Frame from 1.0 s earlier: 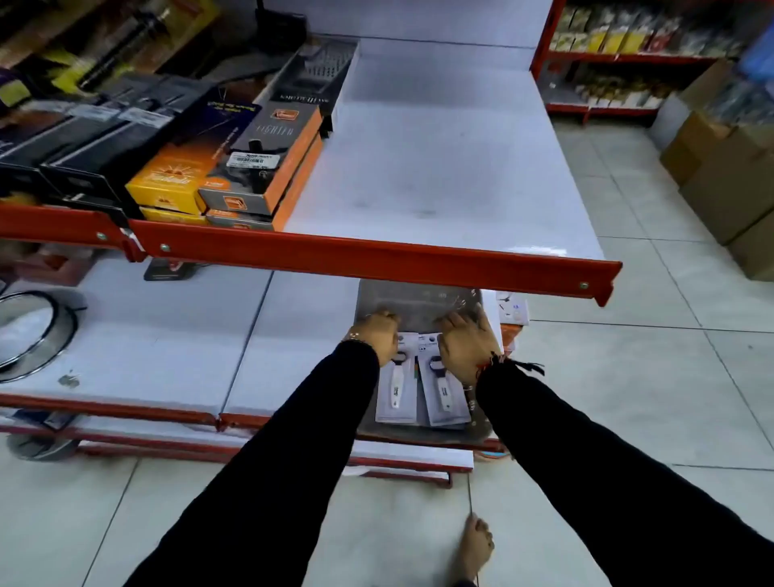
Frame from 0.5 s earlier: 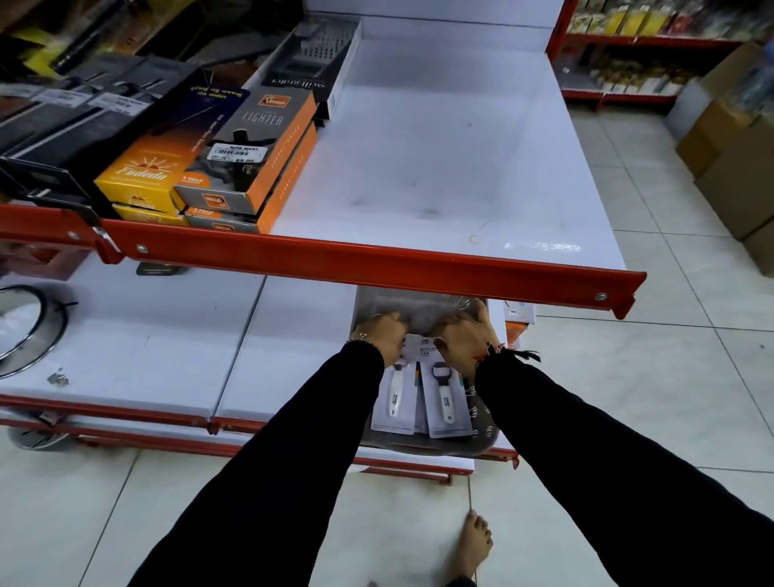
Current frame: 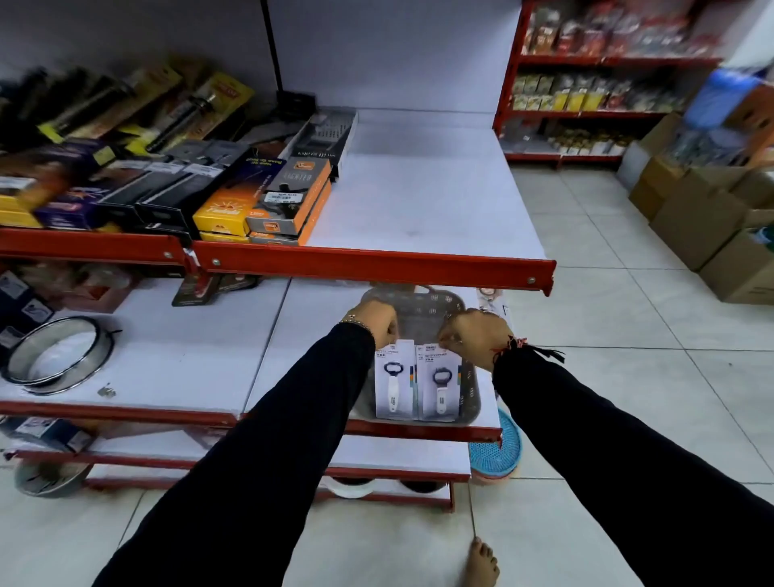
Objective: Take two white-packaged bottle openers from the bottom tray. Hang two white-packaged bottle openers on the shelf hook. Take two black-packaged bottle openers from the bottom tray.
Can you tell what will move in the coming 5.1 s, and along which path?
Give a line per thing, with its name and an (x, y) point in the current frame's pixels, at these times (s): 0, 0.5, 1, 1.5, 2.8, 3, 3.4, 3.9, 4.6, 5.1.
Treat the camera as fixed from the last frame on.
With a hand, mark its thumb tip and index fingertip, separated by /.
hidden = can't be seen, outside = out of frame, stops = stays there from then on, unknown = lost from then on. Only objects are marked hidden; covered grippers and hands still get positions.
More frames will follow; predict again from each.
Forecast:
white bottle opener on card: (394, 380) (371, 354) (353, 218) (342, 180) (353, 218) stops
white bottle opener on card: (440, 382) (449, 361) (456, 229) (428, 188) (404, 227) stops
black bottle opener on card: hidden (401, 394) (401, 394) (401, 394) (401, 394) (401, 394) (401, 394) (401, 383) (402, 377) (399, 373)
black rounded-handle bottle opener on card: hidden (435, 394) (435, 394) (435, 394) (435, 394) (435, 394) (435, 394) (434, 383) (437, 379) (446, 381)
left hand: (389, 337)/(389, 339) (370, 289)/(368, 287) (348, 116)/(351, 115) (338, 92)/(342, 98) (398, 195)/(401, 187) (414, 260)/(418, 248) (414, 346)/(414, 339) (403, 364)/(401, 343) (402, 330)/(407, 333) (401, 335)/(405, 335)
right hand: (445, 339)/(440, 344) (462, 300)/(452, 303) (478, 131)/(468, 141) (442, 101)/(428, 118) (427, 193)/(431, 199) (438, 254)/(445, 258) (451, 349)/(461, 359) (441, 347)/(438, 344) (446, 335)/(443, 340) (465, 335)/(457, 338)

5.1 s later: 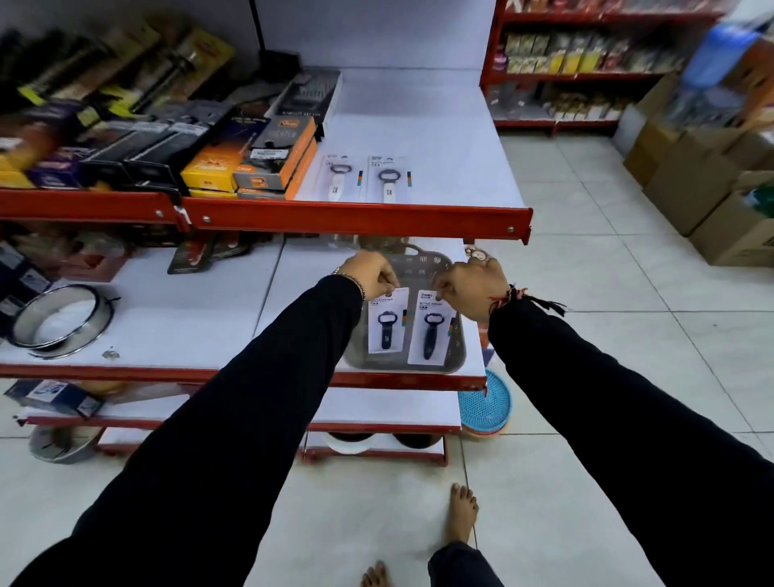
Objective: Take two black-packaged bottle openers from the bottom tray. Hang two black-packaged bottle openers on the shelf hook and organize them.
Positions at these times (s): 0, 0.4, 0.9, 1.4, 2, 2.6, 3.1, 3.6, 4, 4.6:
black bottle opener on card: (387, 322) (385, 315) (424, 157) (447, 132) (433, 186) stops
black rounded-handle bottle opener on card: (432, 329) (459, 313) (503, 145) (496, 131) (478, 188) stops
left hand: (389, 288)/(392, 288) (390, 247)/(396, 245) (422, 64)/(431, 63) (442, 71)/(443, 79) (435, 148)/(434, 151) (380, 152)/(382, 143) (338, 195)/(346, 164) (352, 185)/(349, 162) (426, 187)/(423, 158) (437, 200)/(433, 175)
right hand: (448, 285)/(442, 289) (486, 239)/(466, 247) (537, 48)/(518, 59) (510, 64)/(502, 75) (481, 145)/(473, 150) (432, 144)/(430, 142) (390, 196)/(383, 179) (388, 185)/(385, 168) (478, 169)/(464, 157) (475, 190)/(471, 170)

